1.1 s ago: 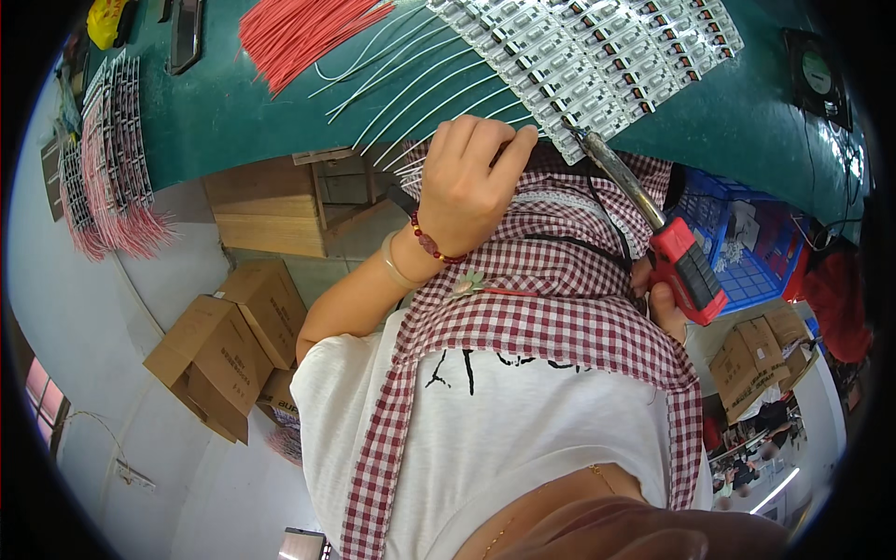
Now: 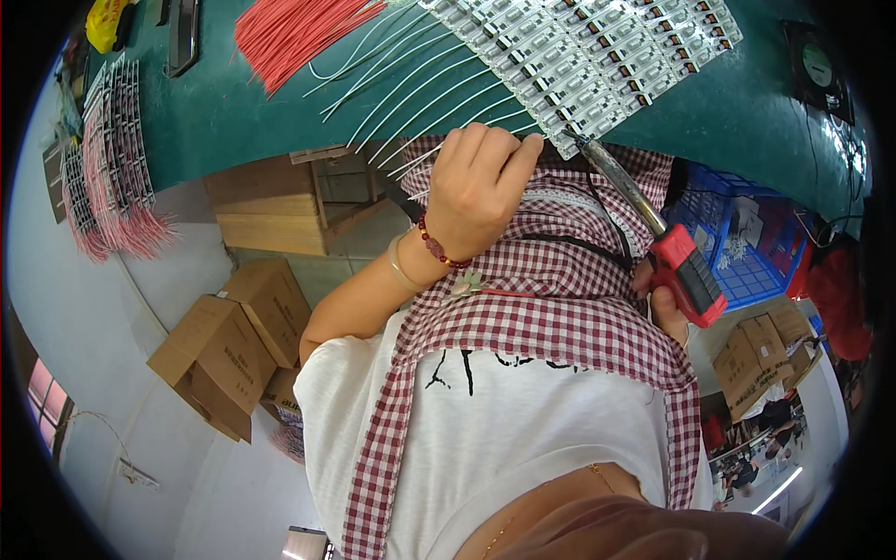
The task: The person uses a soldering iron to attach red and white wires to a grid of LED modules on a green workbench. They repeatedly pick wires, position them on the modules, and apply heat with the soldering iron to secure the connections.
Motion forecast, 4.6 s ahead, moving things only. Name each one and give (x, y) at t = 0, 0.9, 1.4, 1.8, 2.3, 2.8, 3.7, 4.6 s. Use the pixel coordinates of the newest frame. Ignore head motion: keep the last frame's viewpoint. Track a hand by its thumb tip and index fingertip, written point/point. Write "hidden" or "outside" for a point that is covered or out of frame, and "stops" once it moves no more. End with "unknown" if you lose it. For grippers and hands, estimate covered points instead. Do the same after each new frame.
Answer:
red soldering gun: (675, 255) (673, 258) (657, 256) (661, 261) (681, 259) (651, 182) (790, 236) (859, 198)
white wire: (476, 165) (490, 180) (488, 182) (488, 181) (484, 177) (520, 186) stops
left hand: (516, 156)/(536, 139) (525, 162)/(527, 153) (528, 152)/(532, 148) (529, 153)/(532, 148) (529, 147)/(527, 136) (477, 79)/(475, 77) (474, 87)/(468, 86) (324, 152)/(311, 152)
right hand: (645, 293)/(640, 276) (650, 294)/(641, 274) (629, 277)/(633, 270) (632, 283)/(635, 278) (656, 299)/(643, 276) (625, 236)/(622, 186) (772, 274)/(757, 211) (859, 206)/(851, 187)

